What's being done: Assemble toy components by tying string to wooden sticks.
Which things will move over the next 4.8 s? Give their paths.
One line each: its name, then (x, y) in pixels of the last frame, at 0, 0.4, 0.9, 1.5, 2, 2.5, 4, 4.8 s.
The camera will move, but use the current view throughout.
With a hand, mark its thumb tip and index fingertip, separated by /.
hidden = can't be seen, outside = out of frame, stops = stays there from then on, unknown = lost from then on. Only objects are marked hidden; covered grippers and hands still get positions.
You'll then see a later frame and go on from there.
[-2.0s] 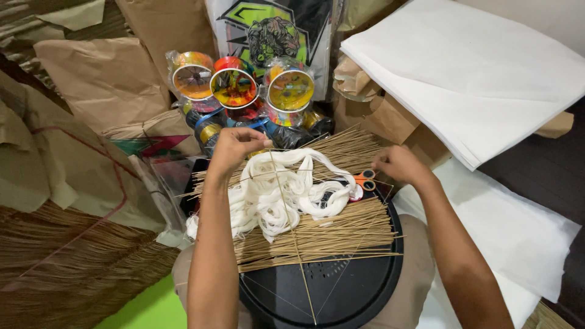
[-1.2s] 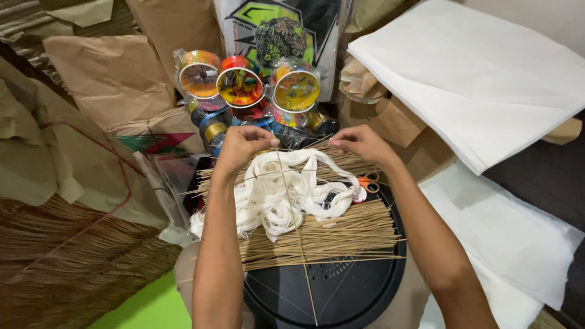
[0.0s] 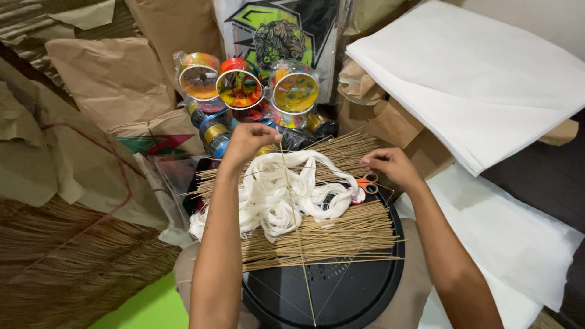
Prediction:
bamboo stick kite frame with string: (298, 230) (305, 222) (302, 218) (297, 221) (296, 219) (293, 215) (293, 217) (296, 212)
left hand: (280, 139)/(279, 133) (287, 134)/(284, 124) (291, 138)/(286, 127) (284, 142)/(282, 130) (285, 142)/(282, 130) (290, 135)/(288, 128) (289, 142)/(286, 129) (293, 135)/(291, 122)
right hand: (363, 162)/(361, 160) (365, 164)/(362, 163) (359, 172)/(355, 169) (364, 176)/(362, 173) (365, 173)/(363, 170) (365, 175)/(364, 172) (364, 185)/(360, 186) (350, 149)/(347, 125)

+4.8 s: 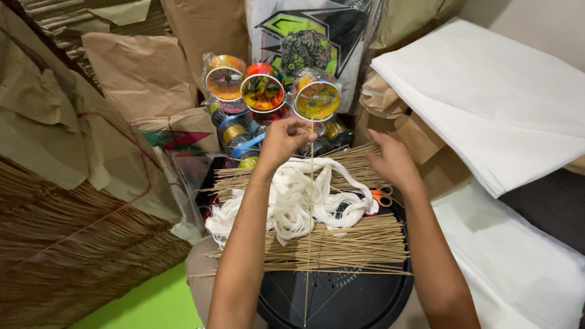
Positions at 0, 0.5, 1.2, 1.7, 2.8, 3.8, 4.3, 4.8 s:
bamboo stick kite frame with string: (311, 215) (316, 215) (319, 225) (314, 230) (312, 204) (325, 175) (330, 171) (331, 170)
left hand: (315, 139)/(313, 126) (313, 135)/(309, 117) (309, 171)/(307, 160) (313, 186)/(308, 176) (314, 194)/(316, 188) (323, 153)/(319, 145) (323, 137)/(330, 132) (329, 142)/(335, 140)
right hand: (369, 157)/(367, 133) (310, 154)/(308, 149) (306, 152)/(306, 150) (304, 168)/(304, 165) (306, 152)/(305, 146) (322, 138)/(320, 121) (329, 136)/(329, 126) (338, 143)/(331, 130)

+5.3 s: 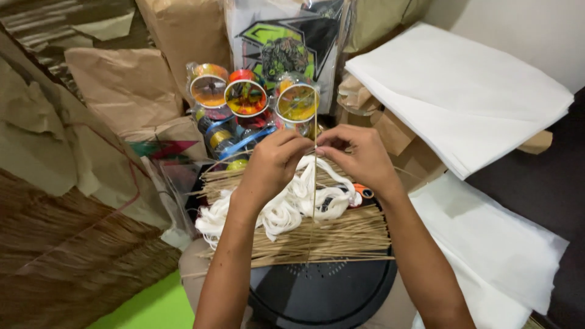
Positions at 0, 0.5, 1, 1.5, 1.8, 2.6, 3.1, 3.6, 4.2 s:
bamboo stick kite frame with string: (314, 178) (316, 180) (315, 187) (315, 194) (314, 202) (312, 213) (312, 211) (314, 175) (312, 161)
left hand: (309, 146)/(315, 147) (310, 148)/(316, 149) (307, 156)/(314, 157) (307, 166)/(315, 166) (305, 179)/(312, 179) (306, 194)/(311, 194) (302, 190)/(309, 191) (302, 141)/(310, 142) (278, 131)/(281, 123)
right hand: (317, 150)/(314, 142) (323, 153)/(312, 140) (320, 161)/(312, 149) (322, 170)/(310, 156) (319, 183)/(308, 168) (316, 198)/(307, 185) (312, 193)/(307, 184) (320, 145)/(310, 133) (317, 127)/(317, 119)

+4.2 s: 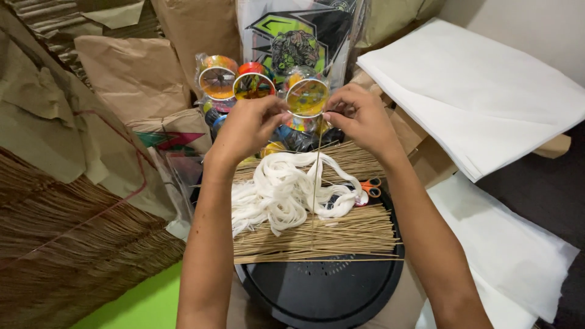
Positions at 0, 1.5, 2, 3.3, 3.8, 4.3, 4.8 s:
bamboo stick kite frame with string: (319, 151) (314, 155) (317, 154) (311, 155) (313, 161) (313, 166) (312, 155)
left hand: (286, 120)/(290, 111) (215, 162)/(216, 156) (206, 166)/(212, 155) (309, 166)/(302, 149) (316, 160)/(321, 155) (315, 162)/(320, 155) (318, 161)/(325, 153)
right hand: (325, 117)/(326, 108) (306, 114)/(303, 101) (310, 114)/(308, 100) (308, 105)/(305, 97) (324, 154)/(325, 145) (310, 151)/(311, 144) (313, 147)/(311, 140)

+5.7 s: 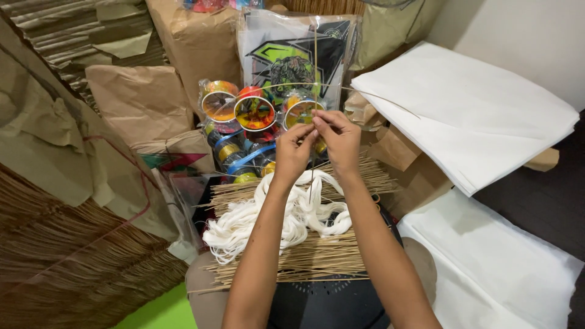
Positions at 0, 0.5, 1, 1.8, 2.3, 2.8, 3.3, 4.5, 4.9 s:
right hand: (312, 118)/(314, 111) (317, 117)/(317, 109) (315, 116)/(316, 109) (314, 119)/(314, 112) (312, 123)/(311, 116) (311, 124)/(311, 116) (310, 125)/(311, 118) (330, 95)/(322, 95) (325, 96)/(321, 92)

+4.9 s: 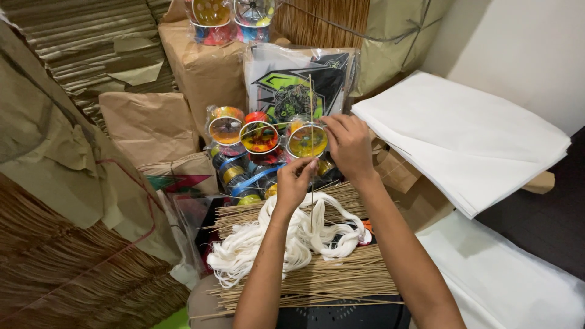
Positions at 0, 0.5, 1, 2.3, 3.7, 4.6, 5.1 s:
bamboo stick kite frame with string: (313, 157) (311, 156) (311, 156) (313, 161) (297, 149) (307, 268) (304, 266)
left hand: (314, 162)/(318, 159) (314, 160)/(317, 158) (314, 160)/(316, 157) (315, 167)/(318, 164) (300, 152)/(304, 147) (309, 267)/(309, 265) (317, 254)/(305, 268)
right hand: (324, 124)/(321, 120) (325, 126)/(324, 129) (316, 132)/(325, 141) (319, 87)/(317, 81) (356, 108)/(351, 98) (338, 228)/(335, 222) (334, 215)/(332, 211)

